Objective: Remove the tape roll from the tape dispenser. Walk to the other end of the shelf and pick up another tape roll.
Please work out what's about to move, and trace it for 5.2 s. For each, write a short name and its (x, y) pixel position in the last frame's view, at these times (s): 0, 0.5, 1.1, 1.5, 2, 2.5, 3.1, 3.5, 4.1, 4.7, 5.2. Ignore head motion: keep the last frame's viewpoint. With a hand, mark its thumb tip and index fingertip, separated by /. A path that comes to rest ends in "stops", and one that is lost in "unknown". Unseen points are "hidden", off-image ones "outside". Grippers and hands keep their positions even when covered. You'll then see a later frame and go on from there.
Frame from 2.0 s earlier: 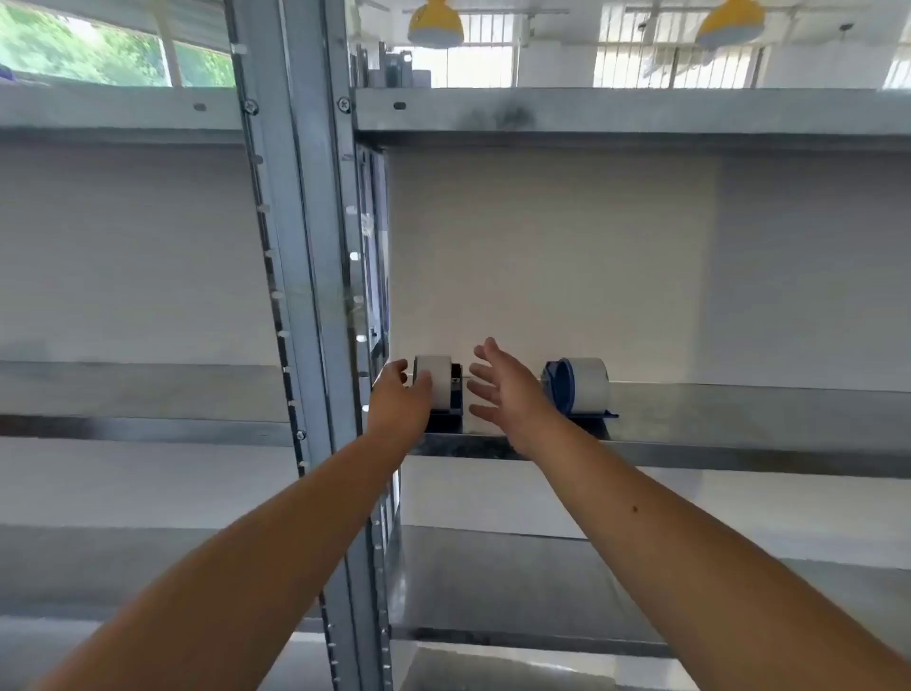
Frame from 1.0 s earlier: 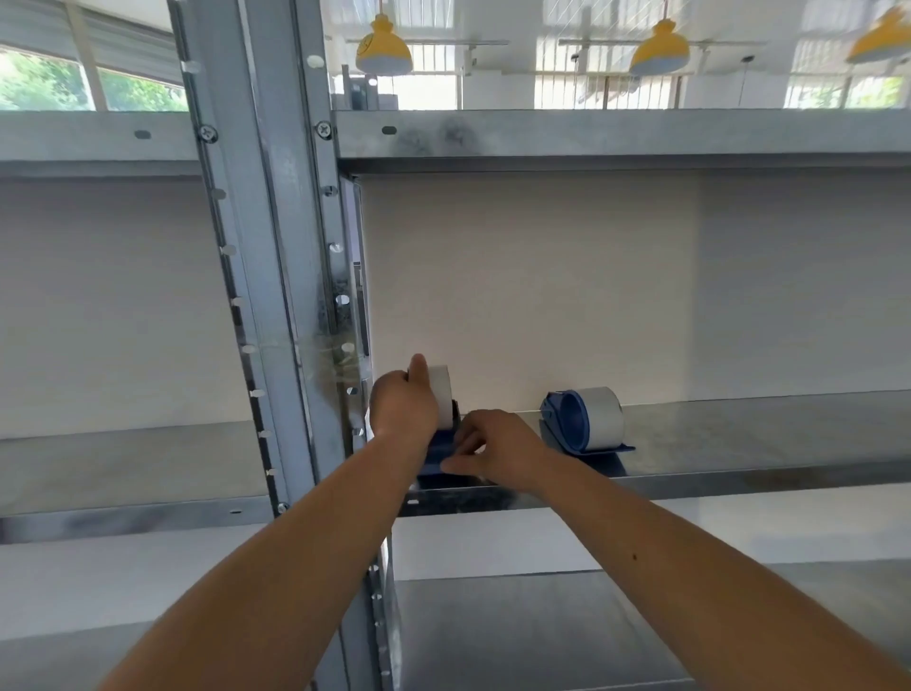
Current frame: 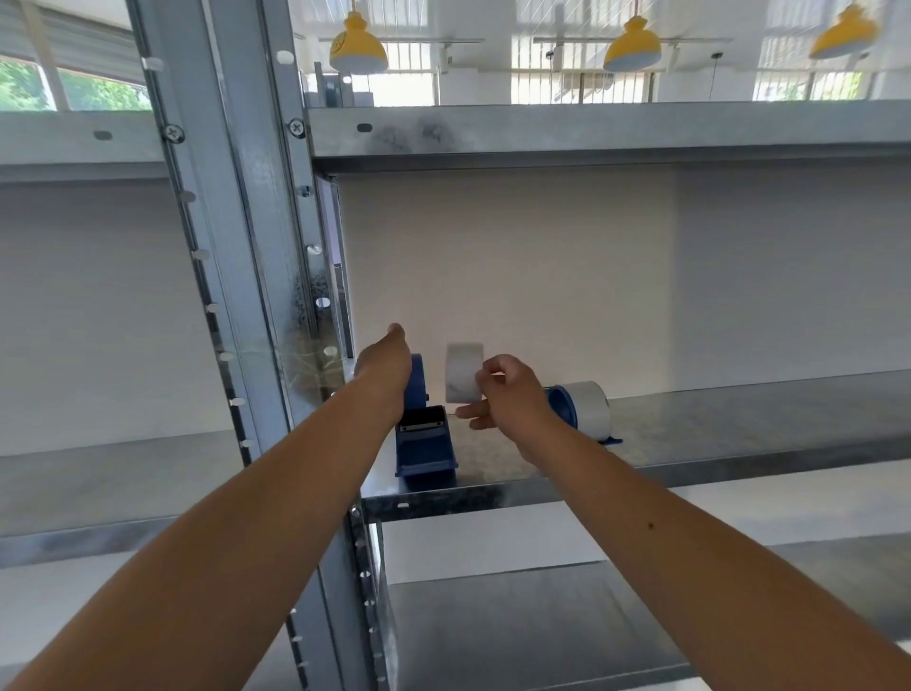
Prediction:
blue tape dispenser: (423, 425) (422, 428) (430, 463) (430, 463) hidden hidden hidden hidden hidden hidden hidden
white tape roll: (464, 372) (475, 435) (480, 430) (480, 430) (480, 430) hidden hidden hidden hidden hidden hidden
left hand: (394, 324)/(406, 354) (410, 347)/(396, 366) (468, 337)/(446, 313) (640, 342)/(640, 308) outside unknown
right hand: (480, 373)/(474, 377) (492, 428)/(488, 426) (491, 380)/(492, 364) (628, 355)/(622, 332) outside unknown

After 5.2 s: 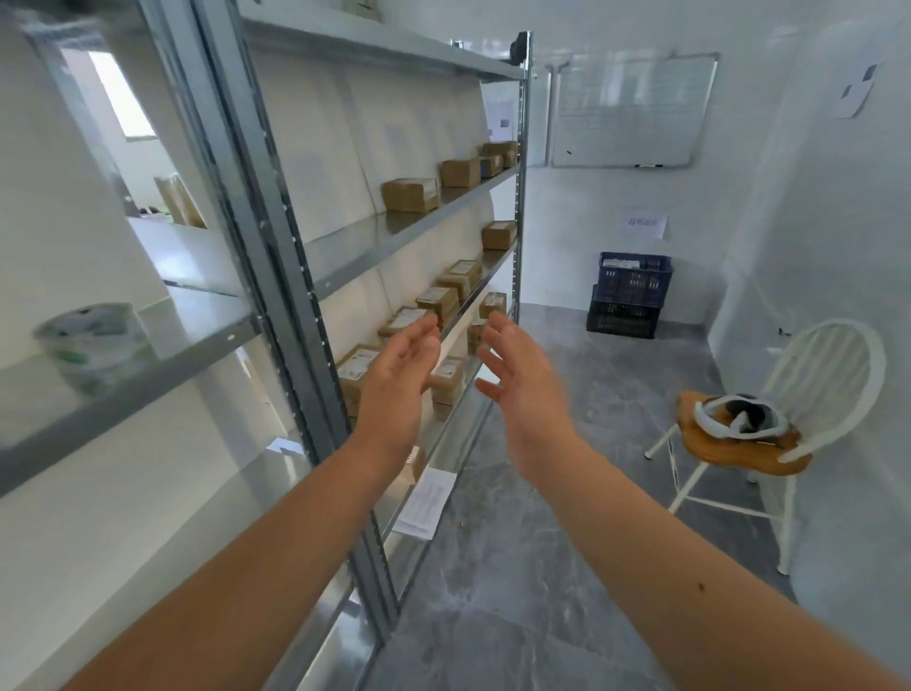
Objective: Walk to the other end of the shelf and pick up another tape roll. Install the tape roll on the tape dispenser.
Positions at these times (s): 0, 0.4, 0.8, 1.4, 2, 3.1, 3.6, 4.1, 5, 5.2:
left hand: (439, 336)/(439, 316) (320, 286)/(322, 265) (180, 278)/(176, 259) outside outside outside outside unknown
right hand: (501, 324)/(485, 311) (381, 261)/(358, 256) (240, 246)/(210, 246) (76, 266)/(29, 263) (73, 268)/(29, 294) (10, 297)/outside outside outside unknown

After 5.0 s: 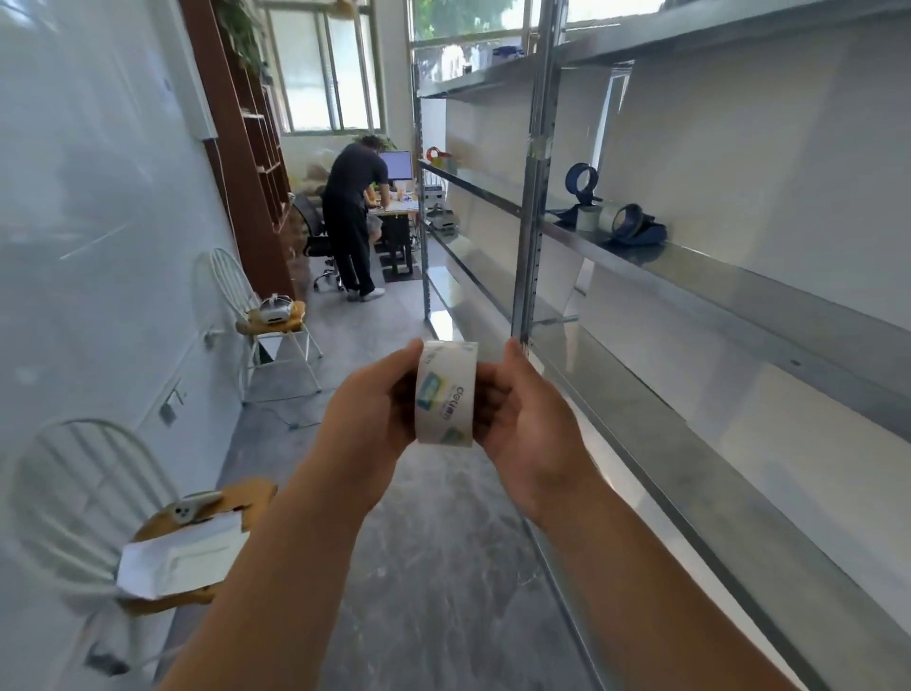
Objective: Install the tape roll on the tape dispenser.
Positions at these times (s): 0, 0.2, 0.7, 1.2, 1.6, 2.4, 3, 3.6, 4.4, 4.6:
blue tape dispenser: (578, 195) (578, 195) (578, 195) (578, 195) (578, 195) (578, 195) (577, 202) (589, 210) (581, 219) (574, 214)
clear tape roll with printed label: (446, 392) (441, 345) (443, 272) (400, 242) (417, 226) (524, 196) (560, 176) (575, 179) (575, 178) (571, 173)
left hand: (408, 344)/(451, 362) (413, 301)/(446, 317) (430, 233)/(458, 239) (386, 212)/(401, 218) (403, 202)/(411, 210) (517, 180)/(520, 189) (553, 165)/(560, 156) (568, 167)/(575, 160) (564, 172)/(572, 163) (565, 153)/(566, 161)
right hand: (513, 347)/(448, 363) (496, 297)/(444, 322) (479, 226)/(448, 250) (423, 207)/(402, 223) (428, 198)/(415, 208) (532, 186)/(526, 188) (574, 171)/(565, 173) (590, 168)/(581, 174) (579, 167)/(582, 177) (578, 166)/(579, 174)

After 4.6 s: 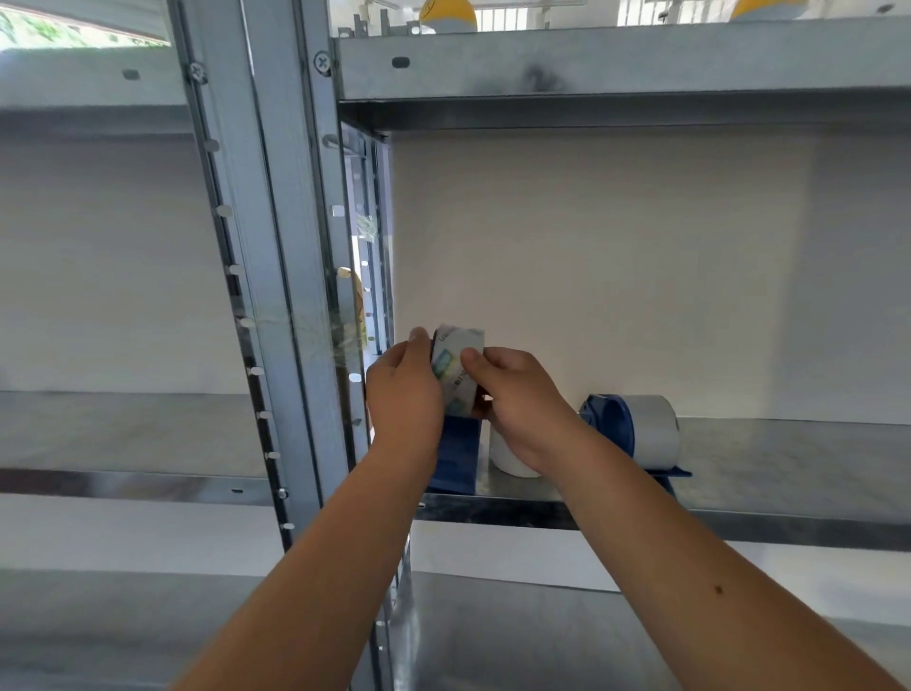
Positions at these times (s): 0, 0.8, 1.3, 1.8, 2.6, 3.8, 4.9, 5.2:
blue tape dispenser: (455, 439) (460, 396) (473, 315) (462, 319) (487, 388) (501, 374) (458, 436) (462, 435)
clear tape roll with printed label: (457, 370) (469, 341) (490, 372) (477, 378) (510, 374) (455, 314) (444, 407) (451, 397)
left hand: (421, 331)/(450, 351) (475, 282)/(468, 330) (502, 343)/(494, 376) (487, 367)/(497, 366) (519, 381)/(525, 351) (443, 290)/(476, 288) (438, 384)/(440, 389) (446, 371)/(452, 382)
right hand: (467, 351)/(450, 363) (480, 380)/(462, 368) (506, 315)/(491, 303) (490, 313)/(491, 326) (520, 264)/(514, 279) (513, 349)/(495, 356) (453, 398)/(435, 400) (459, 401)/(438, 408)

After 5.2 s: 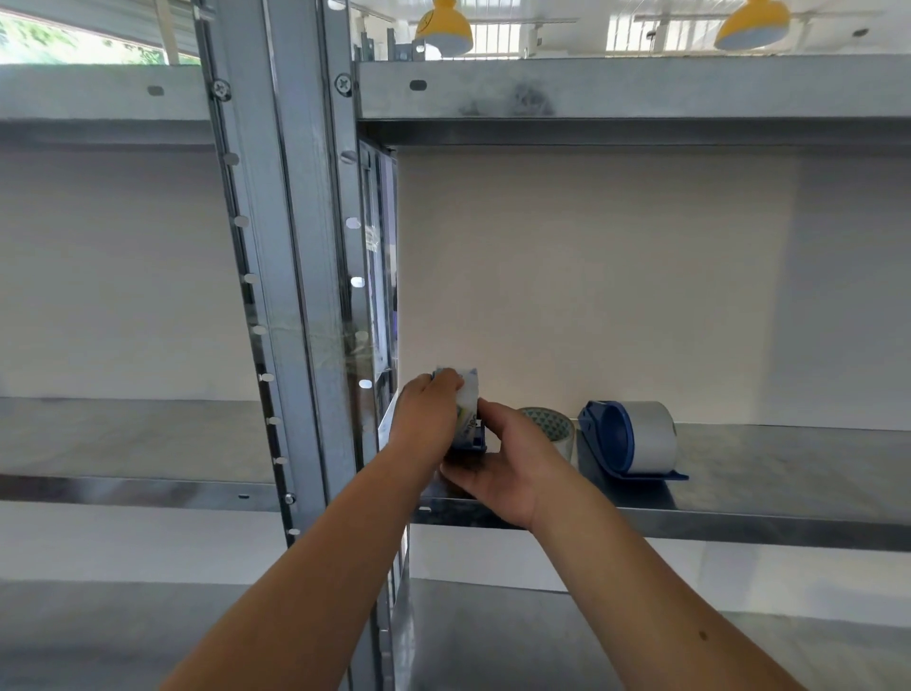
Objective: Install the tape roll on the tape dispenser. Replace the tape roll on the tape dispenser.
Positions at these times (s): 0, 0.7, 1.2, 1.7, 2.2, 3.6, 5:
blue tape dispenser: (615, 445) (615, 445) (615, 445) (653, 439) (696, 454) (653, 427) (697, 440)
white tape roll: (648, 437) (648, 437) (648, 437) (682, 439) (700, 434) (713, 414) (786, 452)
clear tape roll with printed label: (457, 403) (449, 419) (450, 427) (450, 427) (450, 427) (450, 427) hidden
left hand: (452, 377)/(458, 389) (444, 411)/(454, 409) (492, 426)/(440, 374) (625, 429)/(606, 403) (641, 425)/(646, 462) (642, 349)/(629, 363) outside
right hand: (465, 407)/(444, 414) (488, 419)/(485, 441) (534, 417)/(524, 423) (686, 389)/(682, 385) (667, 422)/(655, 424) (711, 406)/(694, 396) outside

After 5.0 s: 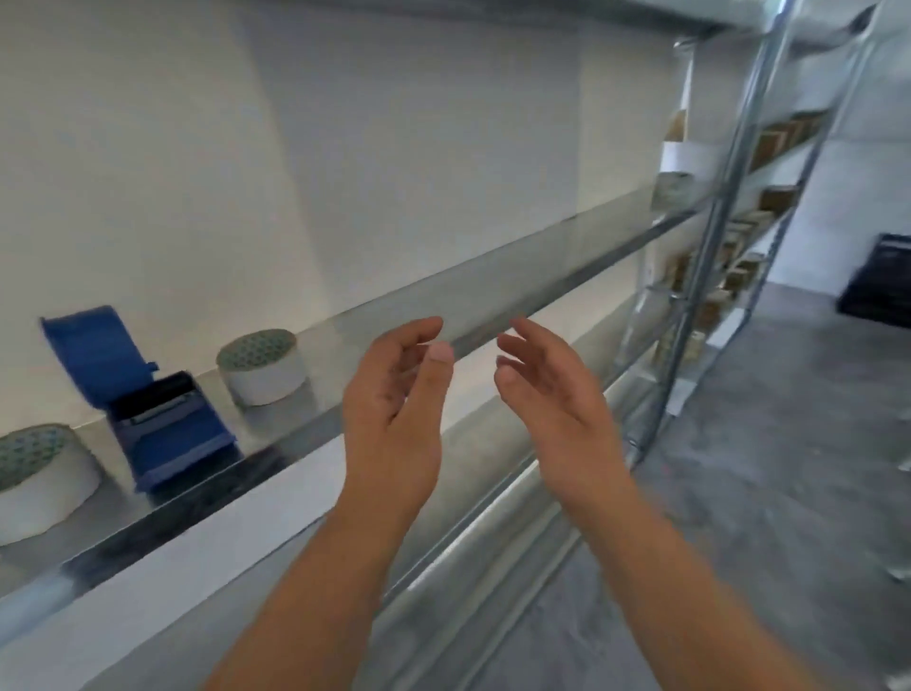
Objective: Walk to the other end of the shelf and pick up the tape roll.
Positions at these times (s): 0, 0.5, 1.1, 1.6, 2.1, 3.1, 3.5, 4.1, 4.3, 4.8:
left hand: (435, 345)/(441, 324) (819, 374)/(831, 351) outside outside outside outside (837, 158)/(826, 150) (770, 164)/(768, 156) (761, 157)/(757, 153) (704, 169)/(693, 174)
right hand: (500, 373)/(509, 321) outside outside outside outside outside (851, 159)/(836, 157) (792, 155)/(784, 151) (781, 154)/(769, 151) (760, 152)/(754, 149)

